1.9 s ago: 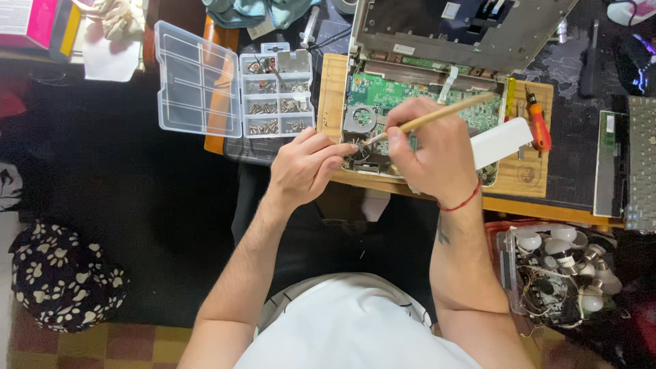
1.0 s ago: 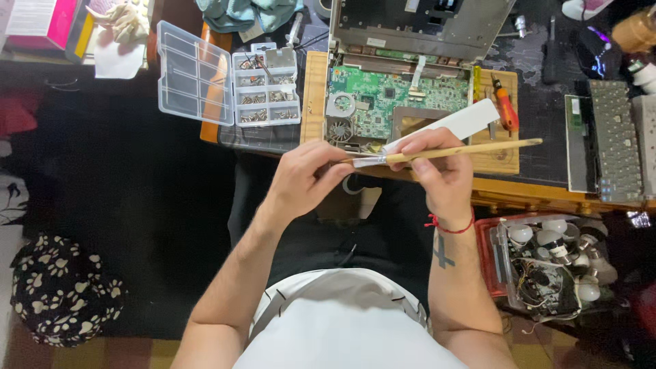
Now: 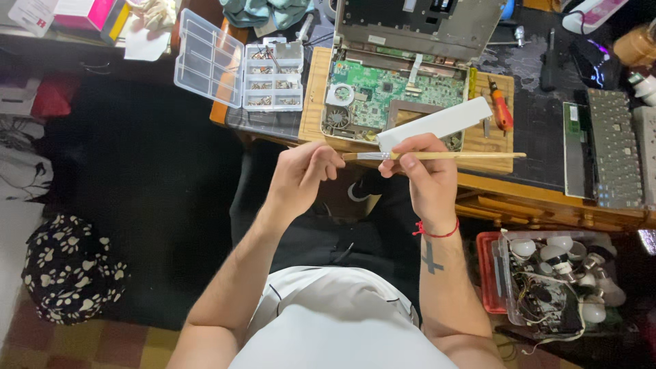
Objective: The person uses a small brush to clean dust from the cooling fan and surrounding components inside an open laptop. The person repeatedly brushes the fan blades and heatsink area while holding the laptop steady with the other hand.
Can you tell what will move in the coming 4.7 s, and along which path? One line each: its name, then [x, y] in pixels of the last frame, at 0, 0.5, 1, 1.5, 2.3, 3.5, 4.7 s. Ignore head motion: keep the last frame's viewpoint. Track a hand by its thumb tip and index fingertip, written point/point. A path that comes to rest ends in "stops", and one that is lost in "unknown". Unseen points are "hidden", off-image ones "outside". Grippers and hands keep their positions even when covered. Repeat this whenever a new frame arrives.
small wooden-handled paintbrush: [433, 156] [418, 166] [431, 153] [429, 153] [413, 103] [358, 78] [361, 78]
left hand: [325, 146]/[340, 168] [330, 148]/[338, 158] [334, 152]/[338, 150] [321, 143]/[326, 139] [314, 105]/[321, 98] [320, 116]/[329, 114] [308, 108]/[319, 119]
right hand: [404, 155]/[397, 149] [391, 159]/[379, 160] [409, 146]/[393, 147] [394, 147]/[388, 147] [374, 97]/[384, 90] [334, 80]/[338, 87] [336, 82]/[339, 87]

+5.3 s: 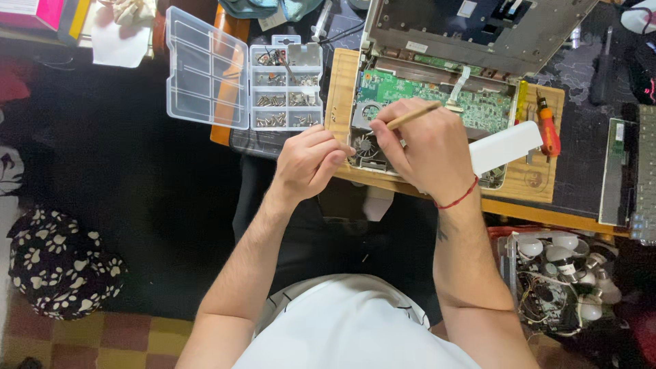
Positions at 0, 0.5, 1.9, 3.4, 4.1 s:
small wooden-handled paintbrush: [403, 120] [402, 121] [428, 123] [487, 206] [487, 216]
left hand: [342, 152]/[350, 159] [342, 151]/[349, 159] [342, 151]/[347, 159] [378, 210]/[382, 224] [371, 225]/[381, 228]
right hand: [374, 122]/[375, 125] [377, 123]/[377, 130] [384, 126]/[378, 124] [446, 207]/[449, 201] [454, 210]/[449, 201]

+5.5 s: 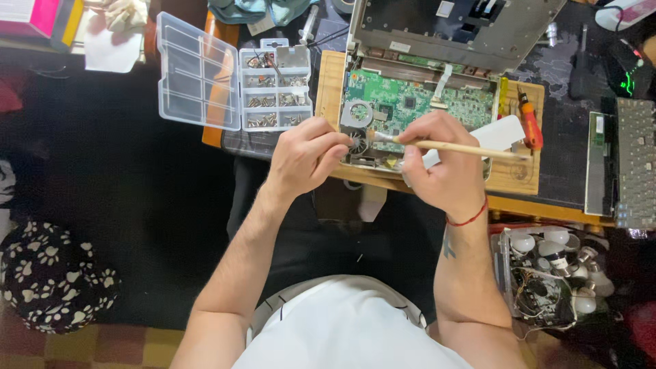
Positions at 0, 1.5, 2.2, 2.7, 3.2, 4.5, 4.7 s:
small wooden-handled paintbrush: [448, 147] [385, 115] [393, 111] [387, 122] [382, 107] [469, 152] [467, 164]
left hand: [345, 146]/[348, 145] [341, 154]/[339, 150] [341, 150]/[332, 156] [339, 149]/[330, 159] [333, 148]/[325, 160] [338, 152]/[343, 160] [355, 182]/[362, 185]
right hand: [407, 144]/[400, 140] [359, 132]/[362, 131] [360, 129]/[362, 130] [352, 136]/[355, 138] [349, 123]/[354, 130] [444, 153]/[430, 150] [444, 165]/[431, 161]

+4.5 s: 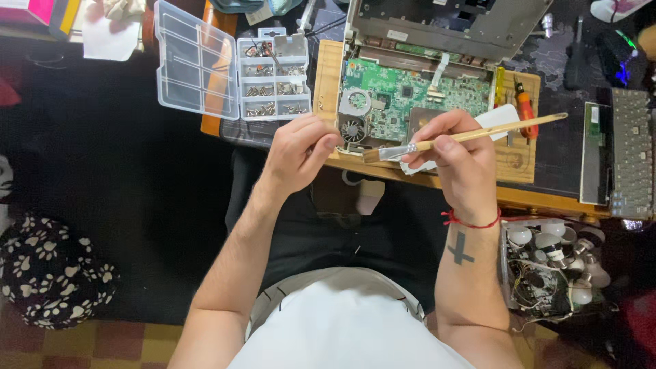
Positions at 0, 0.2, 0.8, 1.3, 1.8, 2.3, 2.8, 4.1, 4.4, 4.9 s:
small wooden-handled paintbrush: [464, 136] [462, 149] [477, 175] [471, 184] [469, 182] [463, 174] [480, 166] [392, 102] [385, 105] [432, 96]
left hand: [336, 136]/[340, 146] [351, 165]/[359, 169] [357, 196]/[362, 199] [343, 199]/[363, 209] [343, 193]/[359, 207] [322, 191]/[354, 190] [324, 166]/[336, 151] [319, 130]/[338, 136] stops
right hand: [440, 137]/[427, 136] [440, 149]/[427, 147] [452, 176]/[438, 172] [444, 189]/[436, 178] [435, 189]/[439, 182] [431, 175]/[429, 170] [444, 167]/[444, 159] [355, 103]/[358, 111] [351, 102]/[355, 110] [389, 93]/[390, 103]

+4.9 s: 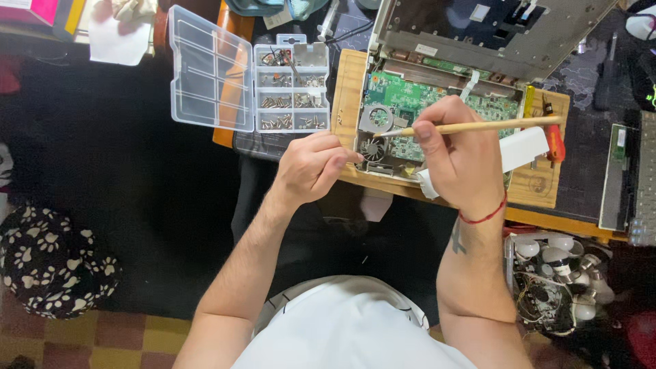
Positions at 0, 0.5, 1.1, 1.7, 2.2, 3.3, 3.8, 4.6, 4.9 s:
small wooden-handled paintbrush: [466, 127] [416, 140] [427, 129] [479, 136] [425, 142] [485, 131] [489, 165] [505, 220] [506, 246]
left hand: [342, 154]/[360, 161] [342, 153]/[361, 162] [341, 154]/[359, 161] [341, 155]/[360, 162] [343, 153]/[363, 162] [340, 156]/[360, 161] [356, 158]/[360, 156] [379, 237]/[391, 239] [415, 265]/[400, 273]
right hand: [421, 122]/[418, 129] [379, 134]/[380, 137] [385, 131]/[388, 135] [438, 129]/[433, 132] [384, 134]/[389, 135] [445, 122]/[431, 134] [480, 154]/[460, 157] [504, 225]/[491, 209] [485, 240]/[482, 225]

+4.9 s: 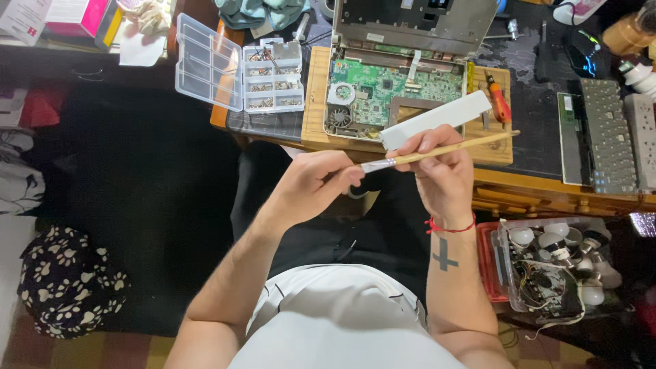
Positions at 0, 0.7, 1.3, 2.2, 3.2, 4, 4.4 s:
small wooden-handled paintbrush: [437, 152] [424, 148] [429, 145] [424, 85] [410, 91] [383, 85] [408, 76]
left hand: [361, 169]/[353, 185] [357, 161]/[346, 170] [338, 140]/[336, 156] [317, 109]/[329, 118] [321, 105]/[328, 115] stops
right hand: [425, 157]/[425, 151] [418, 144]/[406, 148] [415, 145]/[416, 141] [386, 86]/[386, 84] [373, 92]/[369, 92] [359, 92]/[354, 90] [373, 87]/[367, 85]

